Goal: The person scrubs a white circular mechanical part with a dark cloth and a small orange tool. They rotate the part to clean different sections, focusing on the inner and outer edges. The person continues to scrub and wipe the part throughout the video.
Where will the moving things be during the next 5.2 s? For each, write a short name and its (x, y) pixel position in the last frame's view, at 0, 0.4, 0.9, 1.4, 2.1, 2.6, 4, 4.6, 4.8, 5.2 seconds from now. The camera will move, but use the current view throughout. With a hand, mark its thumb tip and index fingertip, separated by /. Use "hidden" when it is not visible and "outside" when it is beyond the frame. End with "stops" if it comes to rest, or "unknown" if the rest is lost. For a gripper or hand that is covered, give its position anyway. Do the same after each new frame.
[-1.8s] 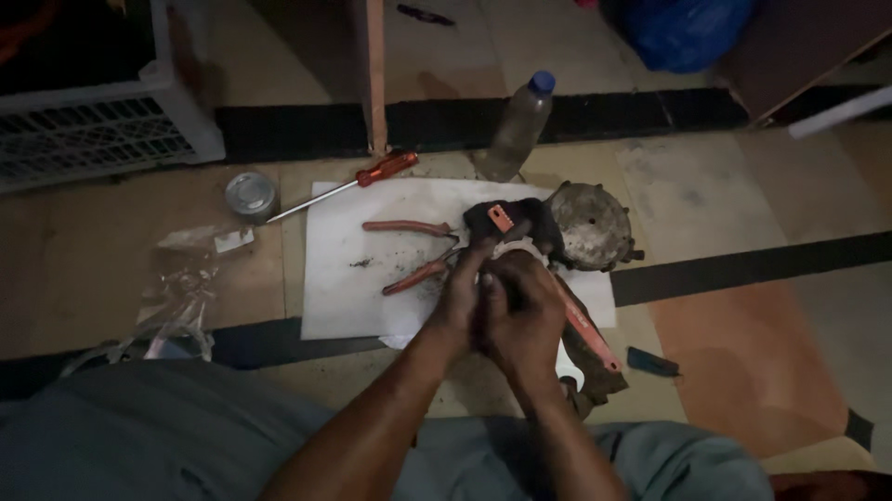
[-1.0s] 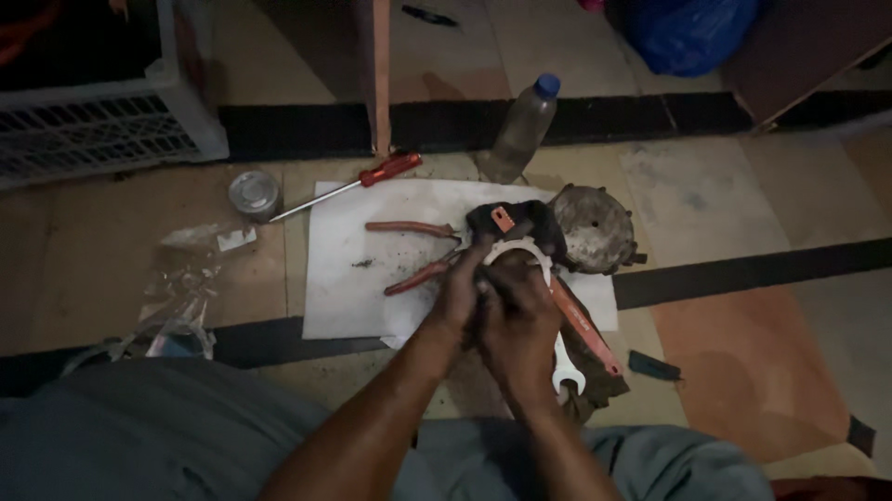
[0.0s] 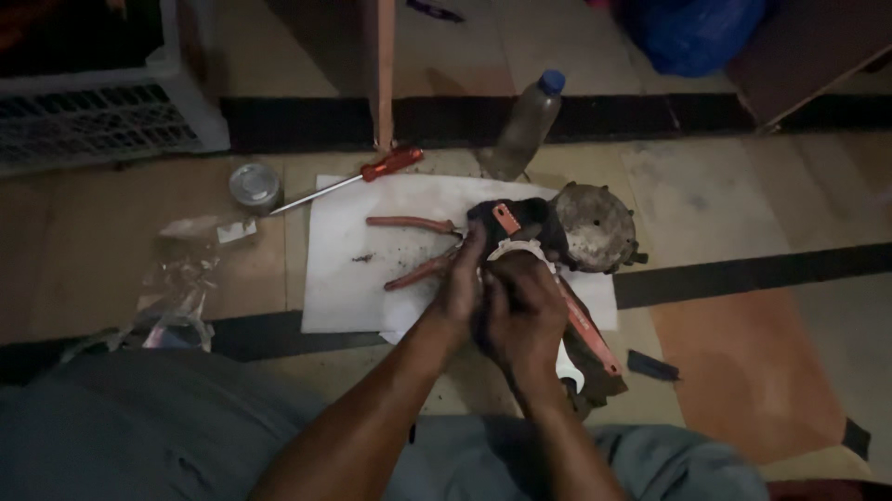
white toothed ring plate: (517, 274) (515, 282) (513, 276) (518, 278) (511, 276) (521, 269) (514, 258) (519, 260) (477, 229) (483, 230)
left hand: (475, 212)/(541, 222) (479, 229)/(521, 230) (475, 217)/(529, 231) (483, 219)/(539, 235) (466, 214)/(536, 225) (484, 219)/(534, 220) (481, 220)/(527, 228) (487, 219)/(528, 214) (437, 185)/(486, 180) (426, 183)/(494, 172)
right hand: (503, 267)/(504, 256) (517, 264)/(520, 255) (508, 266)/(511, 254) (508, 267)/(513, 255) (508, 264)/(511, 257) (503, 265)/(512, 258) (485, 272)/(486, 263) (497, 275)/(493, 267) (471, 299)/(472, 288) (492, 281)/(486, 274)

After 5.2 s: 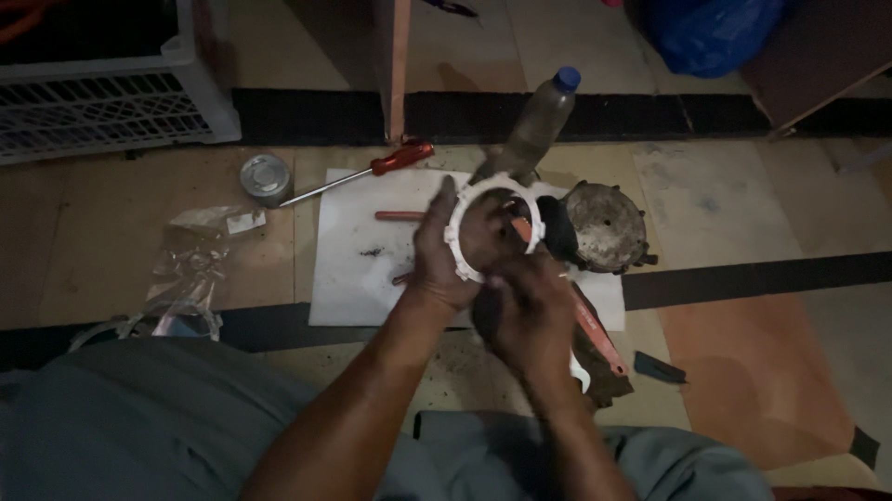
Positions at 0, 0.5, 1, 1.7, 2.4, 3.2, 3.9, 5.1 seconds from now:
white toothed ring plate: (493, 228) (492, 227) (492, 227) (488, 236) (499, 221) (496, 239) (484, 299) (487, 303)
left hand: (438, 180)/(506, 171) (448, 190)/(497, 178) (448, 187)/(488, 167) (447, 187)/(490, 173) (466, 205)/(488, 186) (466, 245)/(475, 231) (497, 329)/(473, 258) (508, 345)/(499, 259)
right hand: (501, 280)/(496, 273) (516, 268)/(521, 254) (519, 284)/(522, 266) (514, 275)/(520, 254) (529, 243)/(522, 241) (531, 251)/(530, 250) (548, 287)/(550, 291) (522, 284)/(528, 285)

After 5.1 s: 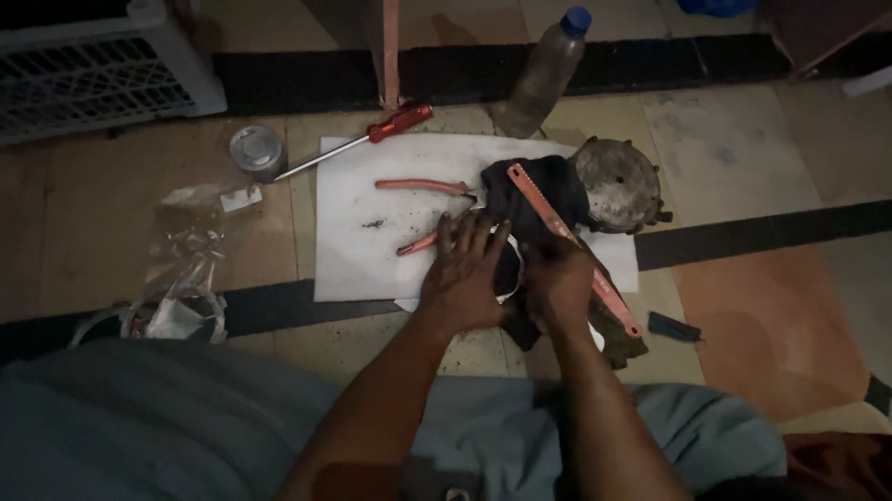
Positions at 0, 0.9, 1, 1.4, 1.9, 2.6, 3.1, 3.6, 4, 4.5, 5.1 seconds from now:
white toothed ring plate: (491, 267) (494, 264) (490, 262) (492, 263) (494, 264) (488, 264) (491, 263) (491, 262) (490, 259) (471, 232) (464, 240)
left hand: (514, 310)/(502, 221) (513, 311)/(501, 218) (509, 312)/(498, 221) (512, 306)/(501, 220) (504, 307)/(500, 223) (507, 305)/(498, 220) (508, 313)/(499, 222) (510, 308)/(499, 221) (507, 300)/(501, 220) (485, 270)/(477, 198) (470, 217)/(466, 190)
right hand: (527, 247)/(532, 247) (529, 256)/(542, 258) (532, 253)/(539, 255) (530, 249)/(537, 255) (534, 251)/(541, 249) (527, 248)/(537, 236) (524, 250)/(537, 246) (526, 242)/(524, 239) (527, 238)/(532, 233) (508, 236)/(533, 220) (485, 240)/(494, 233)

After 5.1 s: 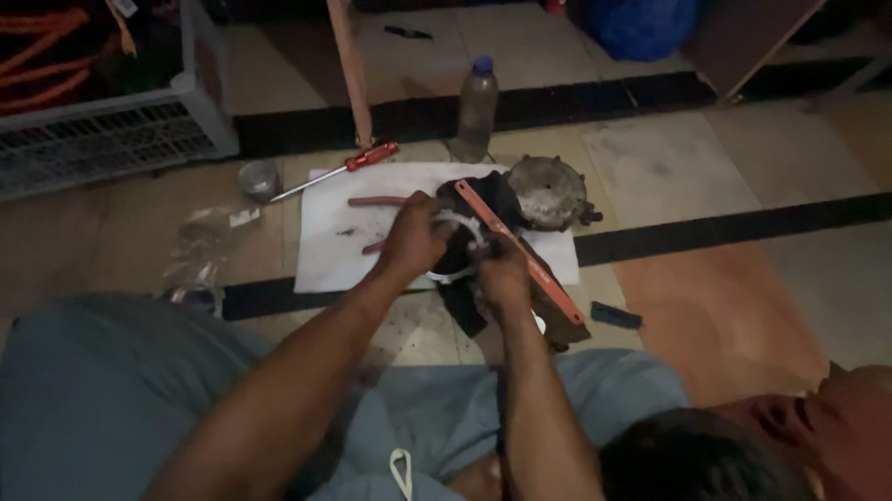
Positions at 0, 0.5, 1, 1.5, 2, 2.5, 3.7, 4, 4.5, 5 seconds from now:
white toothed ring plate: (452, 246) (479, 293) (486, 271) (490, 278) (492, 273) (430, 224) (450, 211) (462, 220) (467, 228) (467, 230)
orange hacksaw blade: (519, 249) (519, 249) (519, 249) (519, 249) (519, 249) (519, 249) (441, 325) (452, 317) (461, 320) (470, 317)
left hand: (458, 224)/(454, 197) (470, 244)/(497, 242) (455, 239)/(495, 232) (464, 236)/(501, 237) (465, 229)/(501, 239) (379, 195)/(422, 180) (394, 184)/(452, 175) (413, 197)/(457, 172) (423, 197)/(464, 187) (430, 199)/(465, 185)
right hand: (472, 247)/(482, 240) (483, 256)/(484, 234) (521, 256)/(527, 223) (499, 251)/(503, 239) (474, 260)/(476, 250) (491, 253)/(503, 246) (443, 269)/(451, 226) (448, 253)/(452, 221) (452, 261)/(452, 227) (455, 261)/(461, 229)

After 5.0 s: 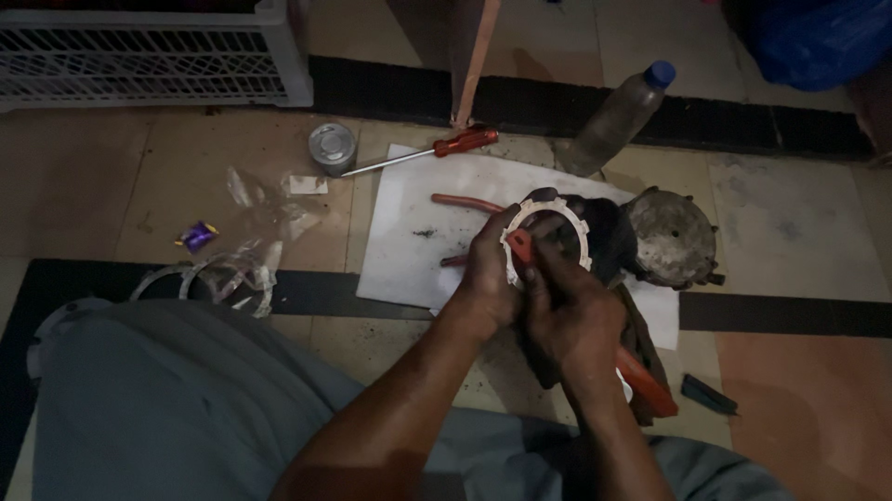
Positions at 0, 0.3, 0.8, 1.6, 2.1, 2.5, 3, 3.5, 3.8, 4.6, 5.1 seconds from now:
white toothed ring plate: (545, 244) (549, 245) (551, 250) (548, 248) (545, 244) (547, 248) (545, 247) (547, 247) (548, 248) (501, 214) (507, 213)
orange hacksaw blade: (592, 323) (588, 325) (593, 329) (599, 330) (592, 333) (591, 334) (588, 334) (591, 333) (590, 334) (634, 300) (591, 292)
left hand: (513, 208)/(549, 199) (520, 208)/(558, 205) (519, 212)/(556, 210) (516, 210)/(552, 202) (513, 209)/(553, 209) (517, 212)/(550, 208) (515, 211)/(551, 204) (518, 211)/(553, 209) (517, 210)/(554, 210) (460, 174)/(506, 162) (450, 169)/(503, 149)
right hand: (532, 272)/(544, 241) (539, 267)/(549, 238) (535, 272)/(545, 243) (538, 274)/(546, 244) (530, 279)/(543, 248) (532, 277)/(544, 245) (532, 274)/(545, 241) (531, 276)/(544, 245) (534, 274)/(545, 247) (618, 247)/(635, 222) (532, 297)/(542, 283)

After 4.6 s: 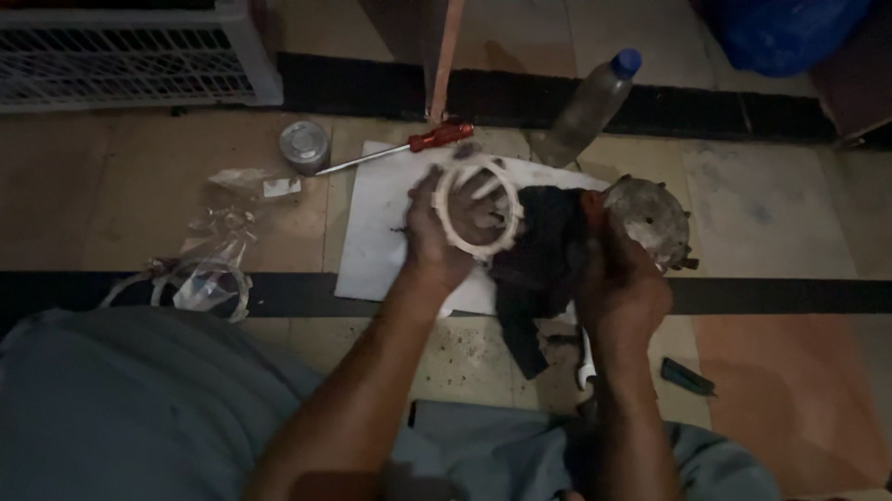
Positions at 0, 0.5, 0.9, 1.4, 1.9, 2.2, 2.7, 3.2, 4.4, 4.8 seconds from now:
white toothed ring plate: (477, 206) (482, 204) (507, 239) (539, 258) (533, 259) (537, 262) (531, 268) (540, 269) (543, 271) (537, 282)
orange hacksaw blade: (608, 285) (568, 280) (573, 291) (581, 309) stops
small dark scrubbing cloth: hidden hidden hidden (532, 282) (523, 285) (526, 285) (517, 293) (511, 287) (507, 288) (556, 267)
left hand: (433, 167)/(480, 153) (422, 162)/(475, 141) (461, 186)/(524, 189) (518, 217)/(559, 228) (517, 222)/(553, 237) (526, 221)/(563, 229) (525, 229)/(558, 239) (525, 230)/(564, 237) (522, 231)/(552, 241) (522, 237)/(556, 246)
right hand: (591, 234)/(607, 209) (512, 288)/(521, 274) (557, 255)/(555, 224) (518, 269)/(520, 254) (513, 273)/(517, 254) (518, 268)/(520, 247) (507, 274)/(512, 253) (528, 261)/(530, 246) (526, 256)/(529, 240) (543, 253)/(547, 243)

